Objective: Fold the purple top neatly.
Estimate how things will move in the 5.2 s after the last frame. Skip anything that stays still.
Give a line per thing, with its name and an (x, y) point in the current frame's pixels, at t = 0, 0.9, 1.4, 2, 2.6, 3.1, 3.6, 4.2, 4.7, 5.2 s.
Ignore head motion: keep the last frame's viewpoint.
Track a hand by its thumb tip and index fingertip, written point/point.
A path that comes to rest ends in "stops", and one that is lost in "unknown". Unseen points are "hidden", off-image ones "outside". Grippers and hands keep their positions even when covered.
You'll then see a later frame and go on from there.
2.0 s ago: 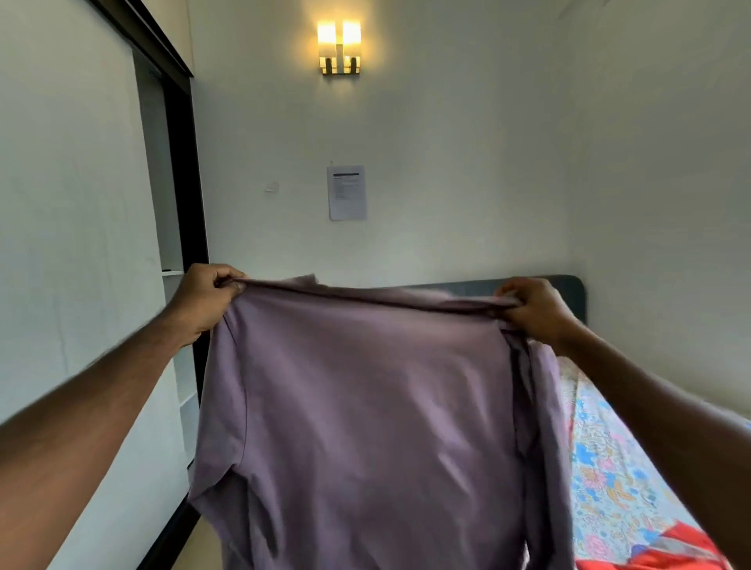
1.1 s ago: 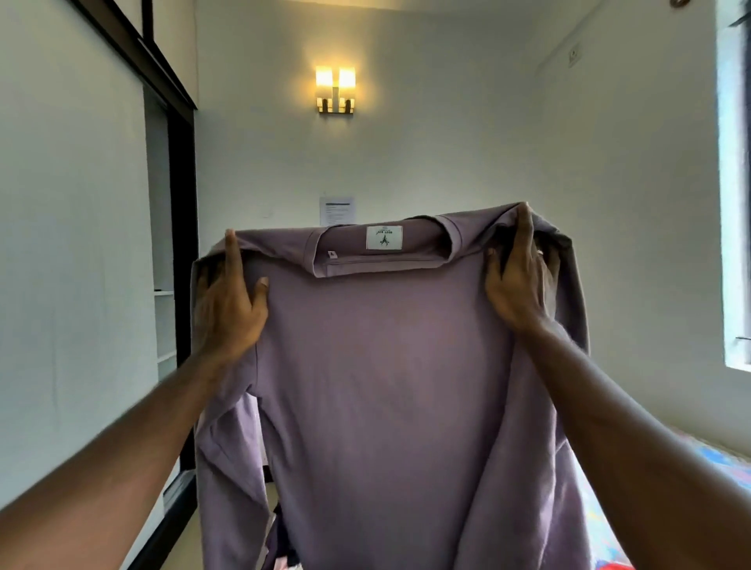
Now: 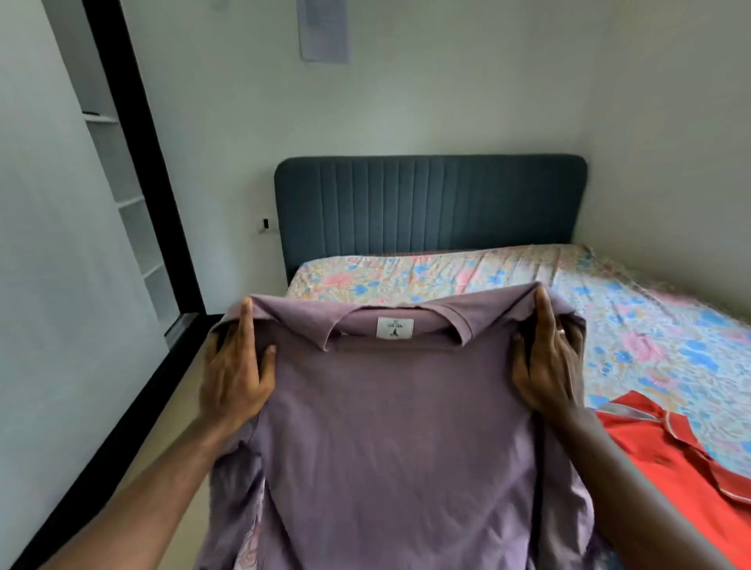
mauve long-sleeved top: (397, 482) (393, 439) (414, 453) (406, 461) (405, 464) (396, 461) (404, 481) (421, 487) (405, 479) (398, 443)
left hand: (270, 344)/(242, 302) (331, 360)/(325, 344) (421, 417)/(408, 389) (482, 514)/(493, 459) outside unknown
right hand: (525, 333)/(549, 289) (454, 365)/(468, 344) (544, 462)/(549, 465) (617, 502)/(616, 498) (594, 411)/(582, 403) (538, 441)/(534, 433) (554, 518)/(545, 490) outside (271, 519)/(280, 523) (265, 430)/(276, 404)

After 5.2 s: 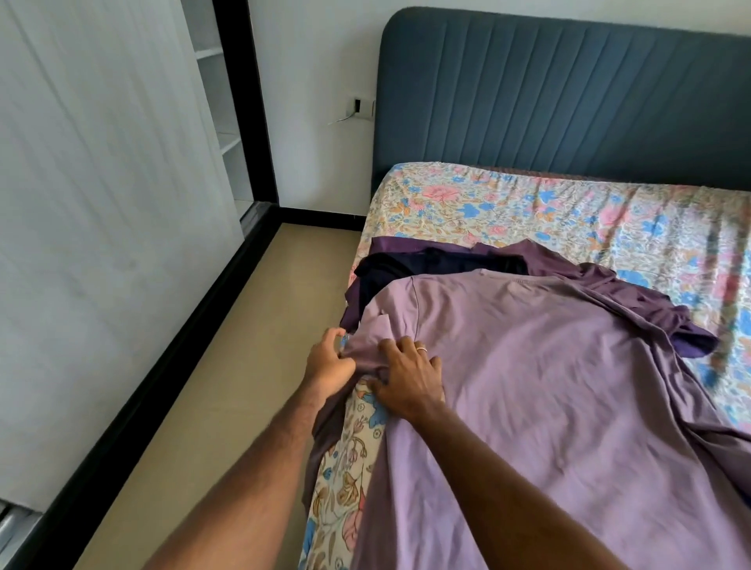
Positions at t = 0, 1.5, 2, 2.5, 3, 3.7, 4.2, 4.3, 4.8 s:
mauve long-sleeved top: (546, 441) (523, 417) (512, 406) (507, 399) (495, 409) (511, 447) (587, 457) (596, 458) (571, 467)
left hand: (348, 364)/(351, 338) (331, 391)/(330, 417) (282, 390)/(286, 375) (244, 381)/(250, 377) (117, 333)/(116, 329) (343, 293)/(350, 281) (428, 387)/(439, 361) (446, 410)/(451, 373) (456, 448)/(447, 453)
right hand: (370, 377)/(382, 346) (366, 397)/(374, 393) (366, 396)/(375, 394) (367, 397)/(374, 395) (356, 395)/(368, 393) (473, 204)/(456, 199) outside/(735, 185) outside (620, 369)/(629, 359)

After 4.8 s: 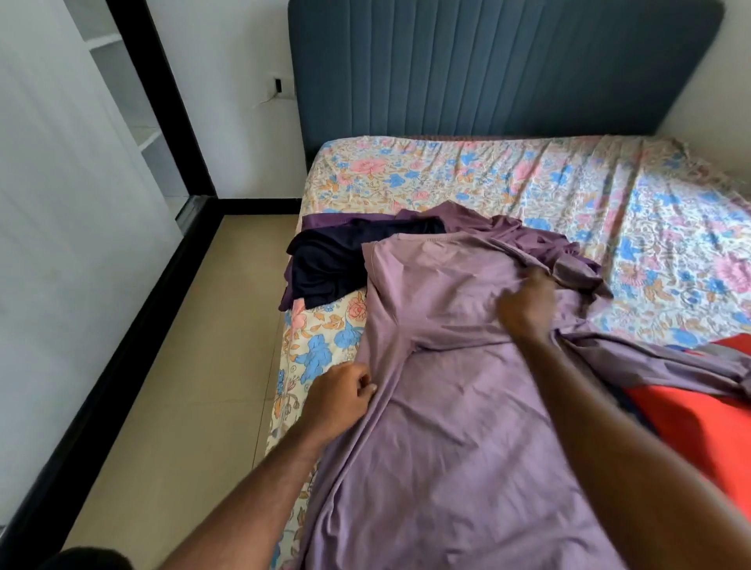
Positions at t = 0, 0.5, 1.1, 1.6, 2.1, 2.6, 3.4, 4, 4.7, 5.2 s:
mauve long-sleeved top: (469, 382) (495, 400) (502, 418) (491, 429) (495, 398) (479, 367) (490, 362) (485, 368) (497, 357) (491, 350)
left hand: (374, 384)/(366, 389) (340, 470)/(332, 457) outside outside/(496, 566) (433, 447)/(419, 428) (418, 335)/(395, 278) (406, 353)/(388, 276) (406, 354)/(388, 276) (430, 303)/(422, 271) (426, 318)/(418, 261)
right hand: (507, 298)/(517, 289) (389, 344)/(398, 354) (374, 375)/(373, 350) (434, 369)/(425, 306) (461, 312)/(454, 314) (439, 316)/(453, 317) (492, 250)/(494, 247) (498, 323)/(489, 313) (553, 278)/(536, 272) (506, 263)/(512, 265)

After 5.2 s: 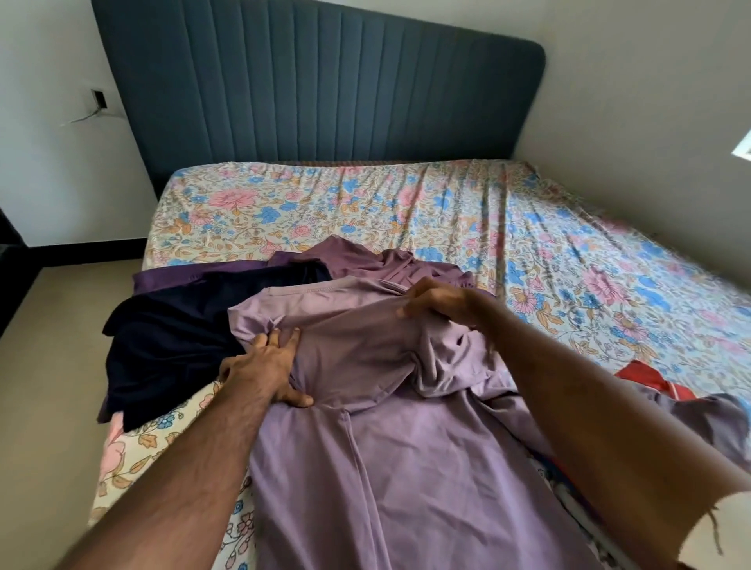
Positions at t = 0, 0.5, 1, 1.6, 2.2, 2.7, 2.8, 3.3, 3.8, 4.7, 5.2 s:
mauve long-sleeved top: (399, 435) (399, 435) (400, 465) (432, 517) outside outside outside outside outside (418, 476) (399, 494)
left hand: (313, 405)/(297, 324) (312, 407)/(295, 321) (312, 411)/(288, 323) (320, 421)/(310, 428) outside outside outside outside outside (383, 473)/(347, 378) (497, 457)/(493, 459)
right hand: (401, 319)/(408, 320) (546, 301)/(563, 302) outside outside outside outside outside outside outside (497, 371)/(520, 387) (474, 392)/(458, 380)

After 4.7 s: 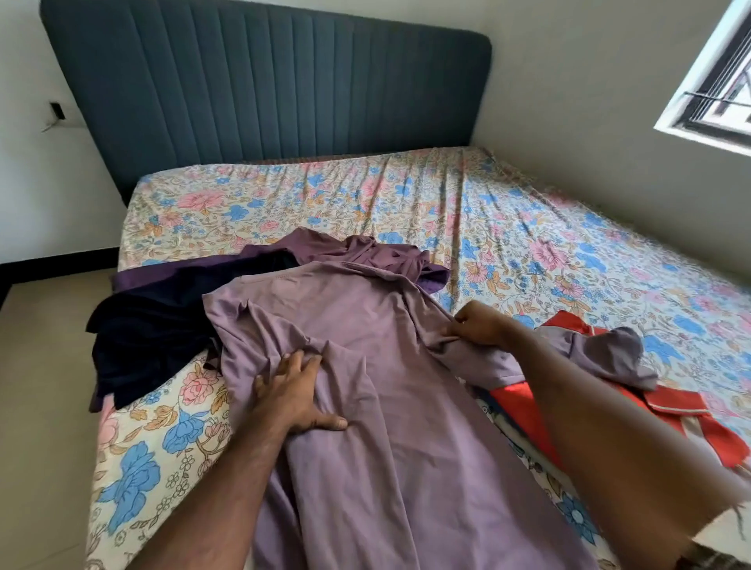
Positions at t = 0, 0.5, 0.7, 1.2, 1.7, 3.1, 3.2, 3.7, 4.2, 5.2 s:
mauve long-sleeved top: (381, 423) (358, 430) (365, 431) (390, 452) (351, 435) (359, 515) (368, 519) (363, 537) outside (339, 559)
left hand: (349, 421)/(315, 348) (439, 393)/(436, 396) (428, 410)/(413, 405) (402, 349)/(412, 347) (157, 264)/(173, 259) (342, 502)/(353, 448) (350, 519)/(364, 487) outside outside outside
right hand: (445, 330)/(466, 341) (414, 341)/(401, 333) (484, 358)/(506, 338) (388, 373)/(383, 354) (450, 439)/(461, 426) outside outside outside outside outside

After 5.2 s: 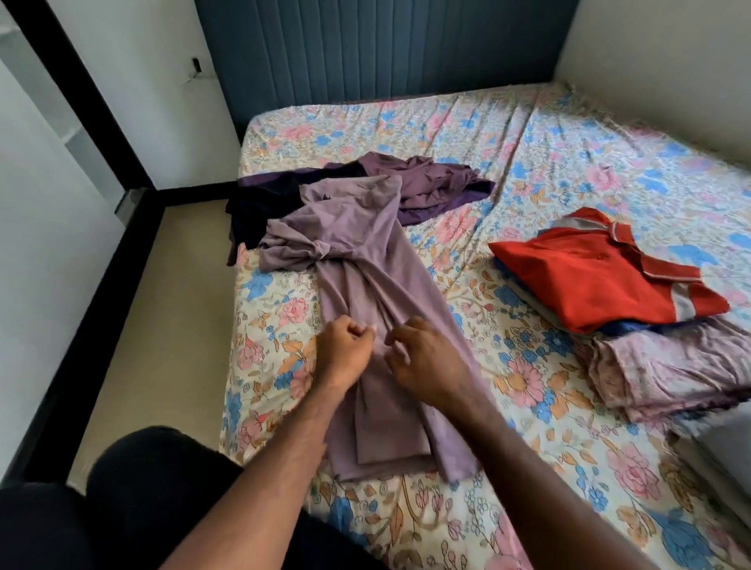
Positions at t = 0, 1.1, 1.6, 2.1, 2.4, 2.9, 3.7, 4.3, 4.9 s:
mauve long-sleeved top: (375, 306) (374, 269) (366, 263) (367, 270) (364, 280) (375, 286) (386, 310) (388, 319) (383, 316)
left hand: (372, 326)/(365, 337) (278, 241)/(284, 236) (227, 203)/(263, 209) (248, 215)/(287, 225) (271, 259)/(280, 266) (339, 260)/(341, 273) (396, 324)/(383, 334) (343, 392)/(363, 374) (346, 436)/(393, 420)
right hand: (390, 348)/(384, 343) (332, 252)/(331, 256) (249, 267)/(273, 214) (274, 261)/(303, 251) (353, 285)/(346, 283) (449, 252)/(436, 256) (465, 405)/(445, 386) (480, 396)/(467, 385) (495, 407)/(444, 404)

